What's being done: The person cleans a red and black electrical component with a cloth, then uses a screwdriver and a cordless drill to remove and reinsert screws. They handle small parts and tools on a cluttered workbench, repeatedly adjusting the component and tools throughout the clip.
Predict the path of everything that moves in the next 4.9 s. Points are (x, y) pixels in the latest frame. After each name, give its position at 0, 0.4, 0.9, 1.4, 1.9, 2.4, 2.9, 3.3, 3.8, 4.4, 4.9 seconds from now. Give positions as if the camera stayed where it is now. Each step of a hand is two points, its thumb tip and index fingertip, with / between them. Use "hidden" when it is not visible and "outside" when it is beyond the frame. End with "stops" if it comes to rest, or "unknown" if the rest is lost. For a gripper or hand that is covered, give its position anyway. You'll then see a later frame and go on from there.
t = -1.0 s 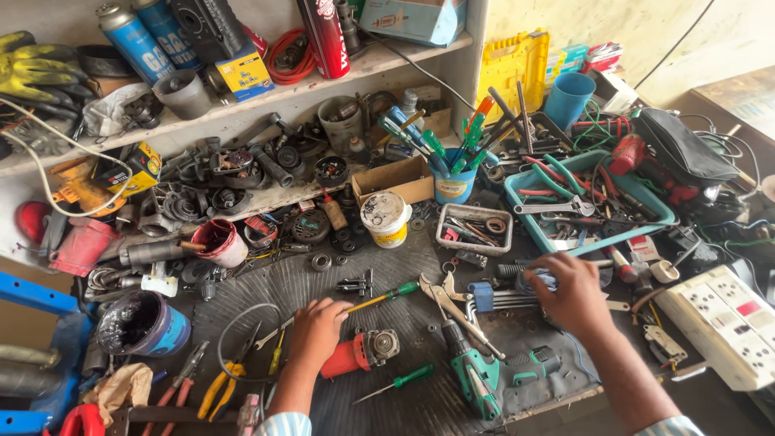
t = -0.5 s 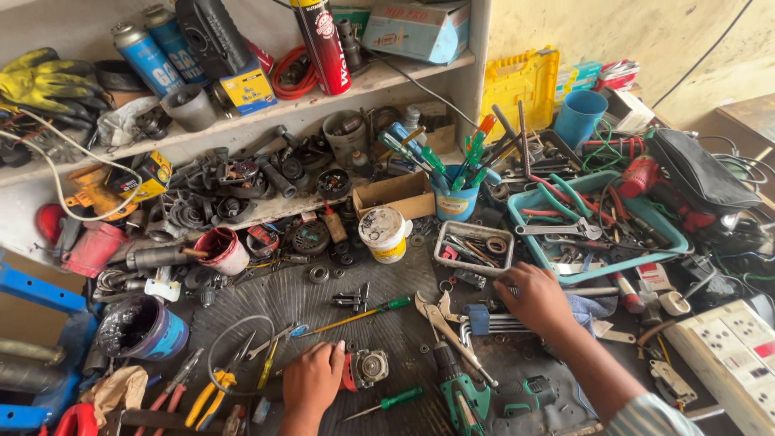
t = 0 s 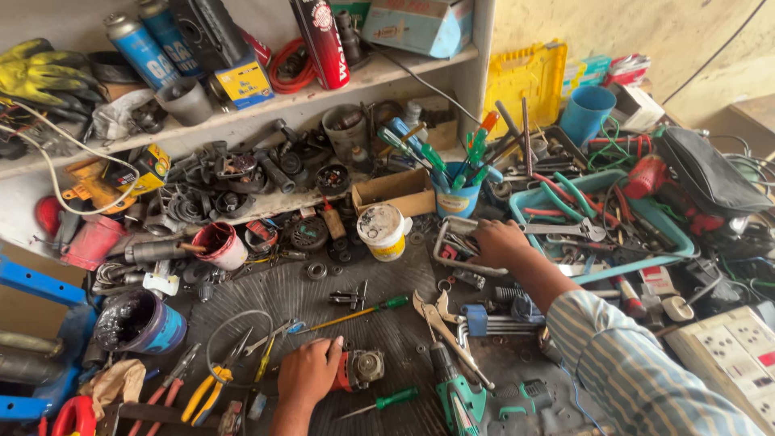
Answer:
small white tray of parts: (472, 246) (468, 246) (452, 256) (371, 345) (384, 346) (383, 344) (386, 345) (386, 348) (386, 346) (386, 344) (369, 341)
red and black angle grinder: (339, 371) (341, 371) (345, 371) (325, 401) (319, 395) stops
left hand: (341, 339)/(331, 355) (340, 339)/(332, 353) (348, 343)/(340, 353) (325, 426)/(340, 377) (376, 363)/(368, 331) (371, 363)/(364, 360) (365, 353)/(372, 346) (381, 360)/(391, 356) (380, 358)/(376, 356) (368, 359)/(367, 359) (334, 346)/(337, 336)
right hand: (465, 265)/(469, 238) (465, 270)/(482, 215) (464, 296)/(470, 228) (377, 385)/(379, 307) (396, 384)/(395, 345) (399, 380)/(410, 331) (399, 385)/(400, 346) (400, 381)/(406, 330) (398, 378)/(407, 322) (396, 378)/(406, 317) (374, 375)/(372, 306)

